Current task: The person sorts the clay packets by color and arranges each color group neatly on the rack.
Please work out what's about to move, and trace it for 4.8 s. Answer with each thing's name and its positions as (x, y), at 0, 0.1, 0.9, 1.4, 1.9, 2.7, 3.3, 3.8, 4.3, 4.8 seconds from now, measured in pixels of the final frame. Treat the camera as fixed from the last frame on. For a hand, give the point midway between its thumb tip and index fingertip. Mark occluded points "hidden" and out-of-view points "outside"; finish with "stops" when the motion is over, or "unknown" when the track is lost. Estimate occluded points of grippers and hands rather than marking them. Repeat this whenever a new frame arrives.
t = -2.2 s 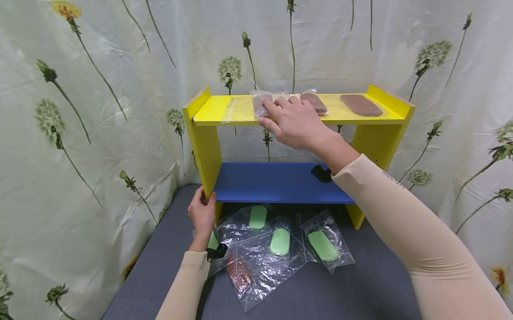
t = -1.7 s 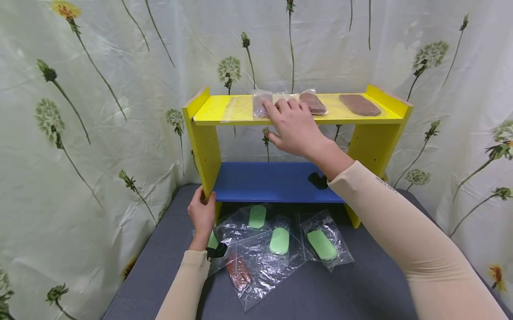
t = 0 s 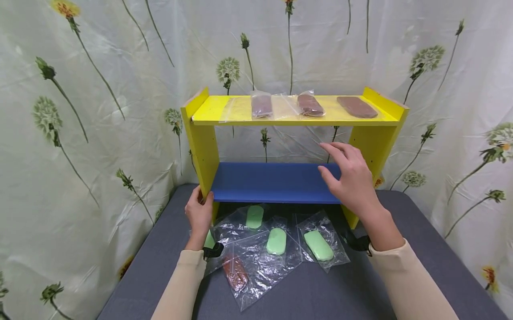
right hand: (319, 158) (325, 162) (359, 178) (373, 180) (370, 184) (363, 193) stops

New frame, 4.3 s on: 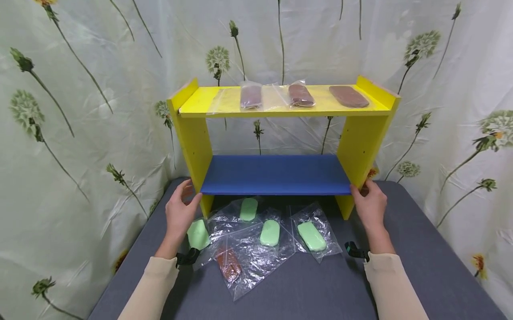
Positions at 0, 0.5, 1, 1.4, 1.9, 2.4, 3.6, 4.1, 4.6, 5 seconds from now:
brown clay packet in clear bag: (228, 265) (228, 265) (228, 265) (230, 264) (230, 265) (242, 265) (256, 269) (259, 260) (261, 244) (258, 214)
green clay packet in clear bag: (270, 233) (270, 233) (270, 233) (270, 233) (270, 233) (270, 233) (264, 236) (257, 244) (259, 255) (261, 264)
left hand: (193, 188) (215, 213) (230, 251) (229, 263) (224, 263) (238, 265) (253, 273) (257, 258) (257, 240) (252, 216)

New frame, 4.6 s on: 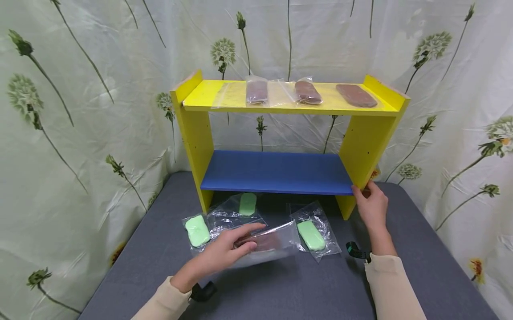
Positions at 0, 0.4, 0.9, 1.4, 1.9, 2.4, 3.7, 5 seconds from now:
brown clay packet in clear bag: (262, 242) (261, 212) (246, 155) (236, 99) (214, 67) (212, 81) (208, 89) (204, 91)
green clay packet in clear bag: (260, 253) (262, 263) stops
left hand: (259, 239) (255, 214) (240, 158) (231, 98) (212, 59) (205, 69) (210, 87) (243, 184)

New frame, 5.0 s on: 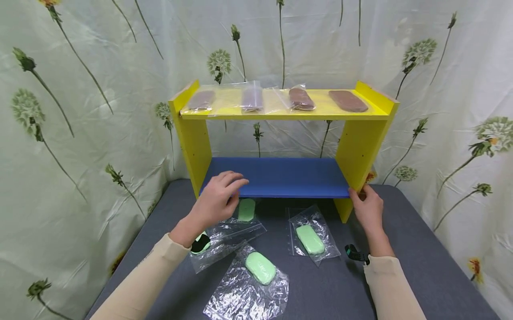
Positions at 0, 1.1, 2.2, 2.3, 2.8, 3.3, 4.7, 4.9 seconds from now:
green clay packet in clear bag: (261, 268) (261, 267) (264, 272) (265, 269) (266, 249) (264, 243) (242, 173) (235, 168)
left hand: (241, 189) (258, 263) (261, 278) (262, 276) (263, 253) (266, 243) (239, 169) (231, 163)

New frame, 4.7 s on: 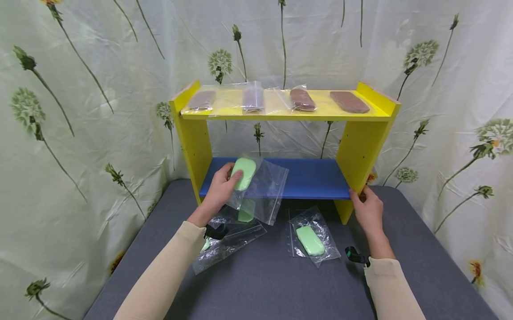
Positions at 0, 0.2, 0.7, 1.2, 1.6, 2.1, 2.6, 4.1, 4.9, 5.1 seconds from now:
green clay packet in clear bag: (243, 173) (235, 168) (229, 174) (227, 173) (218, 172) stops
left hand: (240, 169) (232, 163) (222, 161) (240, 181) (231, 179) (228, 177) (228, 176) (277, 217) (316, 234) (319, 237)

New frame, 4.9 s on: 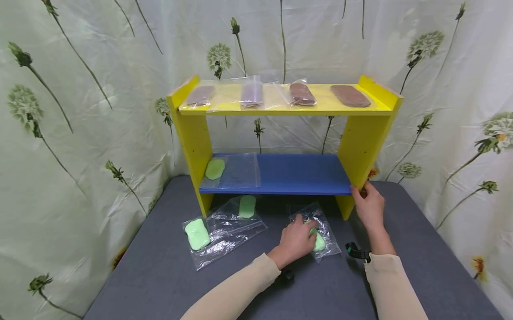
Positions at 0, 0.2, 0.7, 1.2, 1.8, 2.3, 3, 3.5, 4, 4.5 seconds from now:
green clay packet in clear bag: (314, 237) (314, 235) (298, 227) (301, 228) (299, 232) (303, 266) (298, 281) (282, 245) (262, 202) (249, 171)
left hand: (316, 230) (319, 233) (304, 237) (298, 226) (296, 219) (306, 239) (307, 264) (290, 221) (266, 176) (248, 149)

